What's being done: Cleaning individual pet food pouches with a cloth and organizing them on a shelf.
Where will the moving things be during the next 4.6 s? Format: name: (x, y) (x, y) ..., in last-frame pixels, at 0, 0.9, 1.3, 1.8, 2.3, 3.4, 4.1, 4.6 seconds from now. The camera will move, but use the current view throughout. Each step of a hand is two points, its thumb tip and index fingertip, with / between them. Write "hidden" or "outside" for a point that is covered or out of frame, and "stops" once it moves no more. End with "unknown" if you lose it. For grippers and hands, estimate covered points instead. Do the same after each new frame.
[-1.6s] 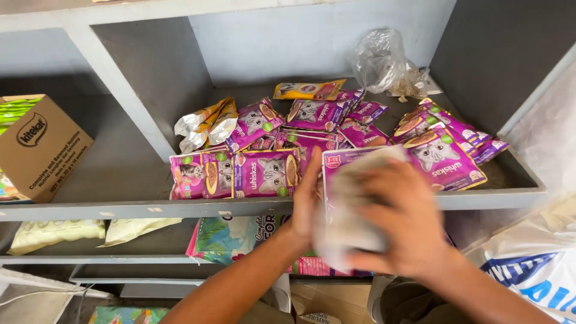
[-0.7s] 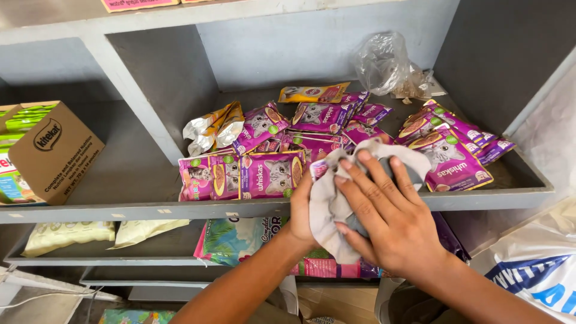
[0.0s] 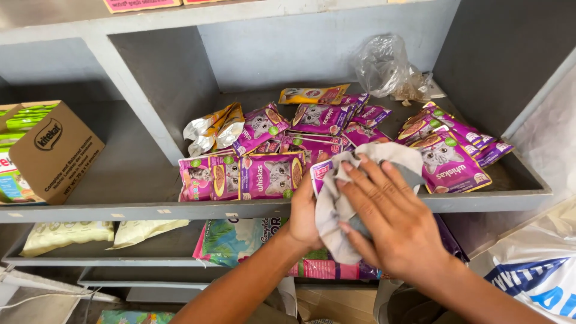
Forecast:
purple Whiskas junior pouch: (354, 196) (351, 199) (358, 198) (346, 192) (340, 189) (340, 187) (333, 184) (320, 181)
grey-white cleaning cloth: (364, 198) (367, 199) (362, 207) (368, 200) (347, 220) (353, 212) (339, 215) (355, 201)
left hand: (319, 167)/(368, 161) (309, 158)/(359, 164) (319, 174)/(356, 175) (292, 156)/(354, 153) (282, 155)/(369, 144) (276, 154)/(380, 151) (285, 149)/(361, 134) (283, 154)/(337, 118)
right hand: (343, 223)/(345, 183) (345, 225)/(349, 184) (338, 234)/(341, 192) (345, 221)/(351, 179) (329, 257)/(322, 217) (337, 230)/(342, 190) (329, 252)/(315, 220) (337, 233)/(334, 198)

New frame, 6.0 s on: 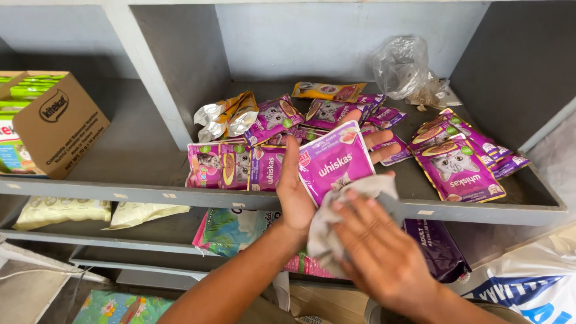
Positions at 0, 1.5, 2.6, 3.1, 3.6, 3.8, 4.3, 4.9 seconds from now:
purple Whiskas junior pouch: (340, 173) (307, 157) (328, 165) (342, 175) (364, 185) (370, 198) (373, 202) (369, 197)
grey-white cleaning cloth: (349, 221) (403, 223) (352, 226) (350, 220) (374, 196) (359, 219) (359, 220) (372, 208)
left hand: (287, 135)/(358, 107) (265, 127)/(325, 100) (258, 145)/(352, 121) (280, 145)/(368, 126) (334, 169)/(369, 166) (339, 178)/(369, 176) (337, 184)/(365, 185) (338, 183)/(365, 187)
right hand: (342, 241)/(343, 213) (402, 203)/(388, 189) (337, 254)/(330, 223) (334, 257)/(314, 230) (354, 234)/(347, 184) (334, 265)/(328, 212) (341, 248)/(342, 197) (355, 239)/(366, 181)

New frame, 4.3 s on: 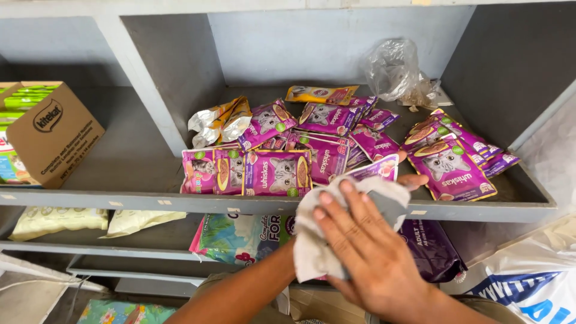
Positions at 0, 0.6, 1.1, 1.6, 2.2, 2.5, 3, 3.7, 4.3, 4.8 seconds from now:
purple Whiskas junior pouch: (364, 205) (360, 201) (362, 202) (346, 189) (351, 194) (355, 191) (326, 181) (311, 173) (319, 173) (358, 204)
grey-white cleaning cloth: (349, 225) (362, 212) (370, 206) (359, 218) (352, 228) (374, 205) (336, 237) (343, 234) (345, 234) (342, 225)
left hand: (328, 188)/(356, 188) (329, 188)/(356, 191) (333, 185)/(367, 185) (320, 169)/(370, 159) (337, 173)/(389, 174) (310, 157)/(375, 152) (272, 155)/(352, 121) (245, 146)/(322, 113) (254, 145)/(329, 117) (302, 163)/(389, 159)
right hand: (332, 253)/(331, 203) (346, 244)/(354, 186) (349, 240)/(351, 183) (340, 256)/(335, 206) (338, 266)/(329, 215) (364, 231)/(368, 176) (328, 269)/(321, 218) (334, 264)/(327, 221) (339, 266)/(328, 221) (313, 278)/(311, 213)

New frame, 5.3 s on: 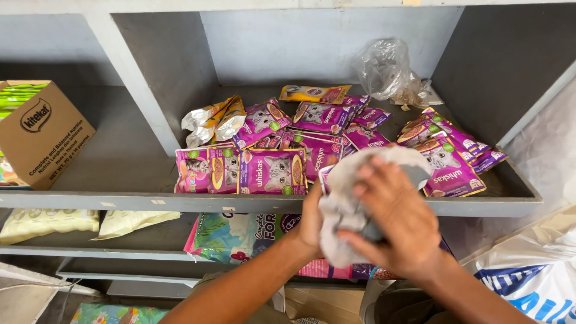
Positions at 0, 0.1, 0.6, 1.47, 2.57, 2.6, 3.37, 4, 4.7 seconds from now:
purple Whiskas junior pouch: (360, 200) (357, 200) (366, 201) (358, 195) (328, 169) (331, 170) (361, 190) (358, 193) hidden
grey-white cleaning cloth: (369, 202) (356, 217) (376, 204) (363, 212) (450, 181) (470, 173) (364, 201) (356, 209) (355, 210)
left hand: (330, 183)/(370, 179) (336, 185)/(375, 180) (337, 171)/(376, 169) (327, 169)/(367, 176) (322, 161)/(355, 129) (320, 156)/(351, 126) (318, 181)/(358, 183) (327, 182)/(373, 175) (334, 182)/(370, 187)
right hand: (341, 226)/(360, 182) (318, 257)/(329, 208) (345, 226)/(349, 183) (343, 232)/(339, 196) (450, 173)/(443, 175) (469, 166)/(459, 165) (332, 239)/(328, 202) (334, 251)/(323, 215) (335, 246)/(323, 217)

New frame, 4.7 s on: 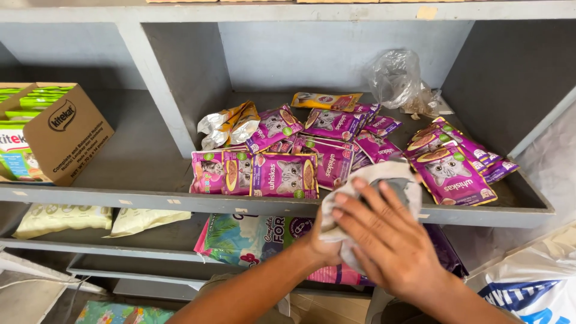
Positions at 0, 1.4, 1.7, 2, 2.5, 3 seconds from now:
grey-white cleaning cloth: (369, 209) (372, 209) (376, 204) (385, 199) (377, 210) (389, 198)
left hand: (347, 184)/(382, 190) (345, 183)/(375, 198) (340, 180)/(379, 186) (337, 177)/(374, 178) (348, 178)/(379, 185) (345, 176)/(383, 175)
right hand: (348, 243)/(338, 214) (353, 243)/(345, 216) (358, 226)/(356, 201) (368, 217)/(366, 188) (354, 234)/(351, 211) (372, 212)/(368, 187)

